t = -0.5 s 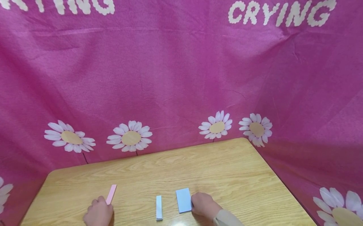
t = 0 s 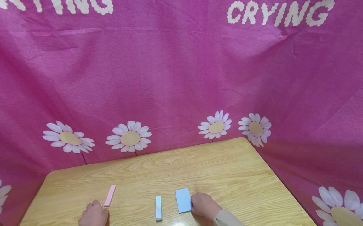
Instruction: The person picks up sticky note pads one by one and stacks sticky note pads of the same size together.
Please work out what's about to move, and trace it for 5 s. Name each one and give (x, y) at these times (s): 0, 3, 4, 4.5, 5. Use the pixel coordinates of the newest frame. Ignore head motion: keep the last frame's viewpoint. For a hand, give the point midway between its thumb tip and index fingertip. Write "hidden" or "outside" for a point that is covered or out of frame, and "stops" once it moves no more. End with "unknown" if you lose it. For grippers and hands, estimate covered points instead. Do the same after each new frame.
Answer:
narrow yellow sticky note pad: (102, 208) (103, 213) (104, 215) stops
left hand: (108, 204) (109, 210) (112, 211) (114, 210) (102, 210)

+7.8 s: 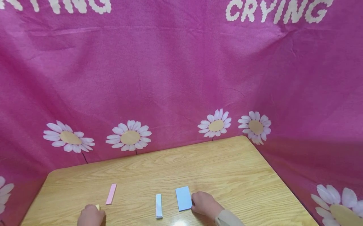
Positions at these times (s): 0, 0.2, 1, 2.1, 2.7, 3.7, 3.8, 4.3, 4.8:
narrow yellow sticky note pad: (97, 209) (98, 206) (104, 200) (118, 192) (131, 189) (141, 187) (142, 187) (150, 189) (157, 196)
left hand: (104, 209) (106, 206) (111, 199) (124, 193) (135, 189) (144, 186) (146, 186) (153, 188) (159, 194)

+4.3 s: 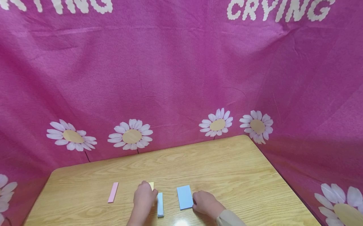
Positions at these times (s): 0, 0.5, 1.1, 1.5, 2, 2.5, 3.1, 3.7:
narrow yellow sticky note pad: (151, 188) (158, 195) (160, 198) (160, 200) (160, 204) stops
left hand: (154, 186) (160, 193) (162, 195) (163, 195) (159, 193) (144, 194) (140, 195) (129, 190)

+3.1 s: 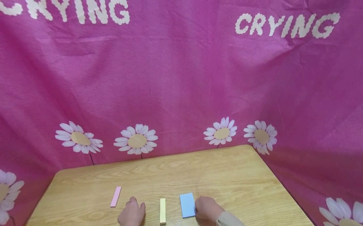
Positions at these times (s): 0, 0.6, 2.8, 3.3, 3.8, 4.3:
narrow pink sticky note pad: (116, 196) (116, 196) (118, 193) (120, 193) (122, 194) (125, 197)
left hand: (143, 200) (132, 195) (121, 196) unknown

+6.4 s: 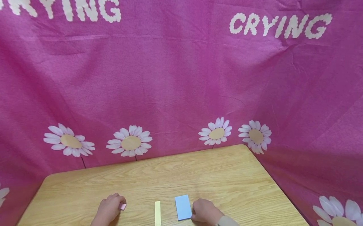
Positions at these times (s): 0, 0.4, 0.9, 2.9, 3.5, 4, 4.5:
narrow pink sticky note pad: (122, 207) (122, 207) (122, 209) (114, 199) (116, 195) (120, 193) (124, 193)
left hand: (127, 202) (120, 195) (120, 199) (119, 201) (120, 198) (123, 196) (127, 197)

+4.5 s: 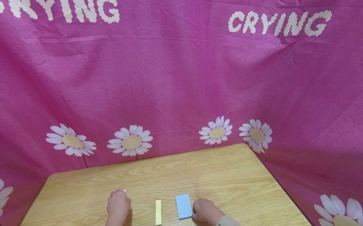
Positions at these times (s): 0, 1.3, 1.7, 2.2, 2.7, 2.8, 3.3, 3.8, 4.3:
narrow pink sticky note pad: (125, 192) (135, 191) (139, 192) (145, 191) (151, 193) (152, 194) (158, 200) (159, 204) hidden
left hand: (128, 195) (137, 194) (141, 194) (147, 193) (153, 195) (154, 195) (160, 201) (162, 203) unknown

